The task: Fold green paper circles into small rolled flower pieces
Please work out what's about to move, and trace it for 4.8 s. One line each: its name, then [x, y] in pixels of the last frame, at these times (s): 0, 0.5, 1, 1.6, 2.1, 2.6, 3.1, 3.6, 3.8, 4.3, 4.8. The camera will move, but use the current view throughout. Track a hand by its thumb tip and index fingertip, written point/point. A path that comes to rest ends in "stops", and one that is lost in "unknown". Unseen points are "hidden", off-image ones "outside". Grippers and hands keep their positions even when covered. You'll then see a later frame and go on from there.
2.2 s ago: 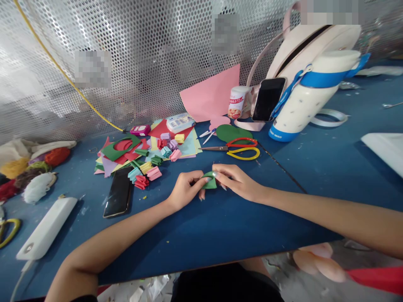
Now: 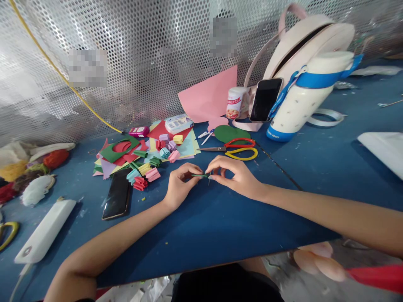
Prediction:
green paper circle: [203, 176] [207, 178] [203, 178] [207, 183] [206, 178] [207, 176] [205, 173] [206, 179] [208, 183] [211, 182] [208, 181]
left hand: [203, 176]/[201, 177] [208, 179]/[206, 184] [202, 170]/[200, 178] [206, 179]/[203, 179] [205, 176]/[200, 172] [206, 175]/[203, 172] [201, 172]/[204, 167] [201, 179]/[203, 179] [203, 180]/[205, 184] [204, 180]/[204, 183] [205, 178]/[202, 180]
right hand: [209, 175]/[207, 175] [208, 176]/[210, 180] [207, 173]/[208, 174] [212, 172]/[213, 174] [212, 170]/[209, 170] [210, 170]/[212, 172] [210, 169]/[211, 171] [210, 174]/[208, 177] [210, 176]/[208, 181] [210, 177]/[209, 183] [206, 176]/[212, 182]

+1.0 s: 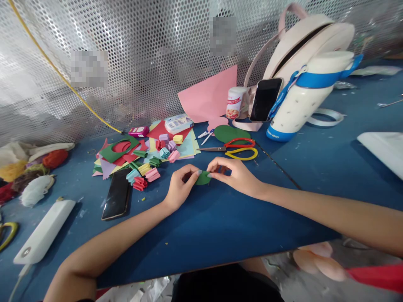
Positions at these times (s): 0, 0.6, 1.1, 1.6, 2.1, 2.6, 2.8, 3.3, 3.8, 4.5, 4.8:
green paper circle: [203, 178] [207, 183] [206, 178] [207, 176] [205, 173] [206, 179] [208, 183] [211, 182] [208, 181] [204, 176] [206, 182]
left hand: [202, 170]/[200, 178] [206, 179]/[203, 179] [206, 176]/[200, 172] [206, 175]/[204, 172] [201, 172]/[204, 167] [202, 179]/[203, 179] [203, 180]/[205, 184] [204, 180]/[204, 183] [205, 178]/[202, 180] [209, 181]/[204, 179] [209, 182]/[203, 186]
right hand: [207, 173]/[208, 174] [213, 172]/[213, 174] [212, 170]/[209, 170] [210, 170]/[212, 172] [211, 169]/[211, 171] [210, 174]/[209, 177] [210, 176]/[208, 181] [210, 177]/[209, 183] [206, 176]/[213, 182] [208, 175]/[217, 181] [206, 179]/[216, 185]

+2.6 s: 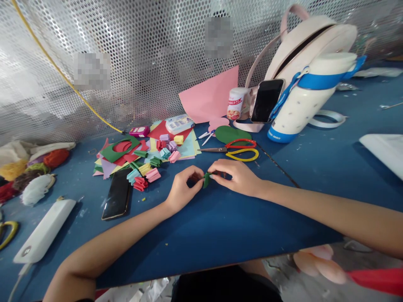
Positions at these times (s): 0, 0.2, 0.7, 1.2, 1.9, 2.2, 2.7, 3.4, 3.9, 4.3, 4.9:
green paper circle: [207, 180] [209, 184] [212, 183] [208, 182] [205, 177] [206, 182] [203, 177] [205, 176] [209, 175] [207, 179] [208, 188]
left hand: [202, 179]/[204, 180] [204, 181]/[206, 185] [205, 180]/[205, 184] [205, 178]/[202, 181] [209, 182]/[205, 180] [210, 183]/[203, 187] [209, 175]/[202, 184] [204, 179]/[207, 172] [204, 175]/[211, 163] [204, 175]/[209, 174] [200, 184]/[201, 184]
right hand: [211, 175]/[209, 177] [210, 177]/[209, 181] [211, 178]/[210, 184] [206, 177]/[213, 183] [209, 176]/[218, 182] [207, 180]/[217, 186] [207, 176]/[215, 187] [215, 173]/[214, 173] [225, 172]/[224, 177] [231, 175]/[231, 179] [218, 178]/[218, 182]

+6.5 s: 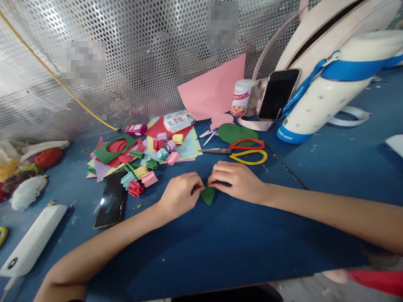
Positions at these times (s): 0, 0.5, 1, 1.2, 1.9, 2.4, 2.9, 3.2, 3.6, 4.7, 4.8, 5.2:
right hand: [208, 182]/[209, 186] [209, 180]/[209, 185] [206, 185]/[206, 189] [206, 184]/[208, 189] [208, 188]/[209, 191] stops

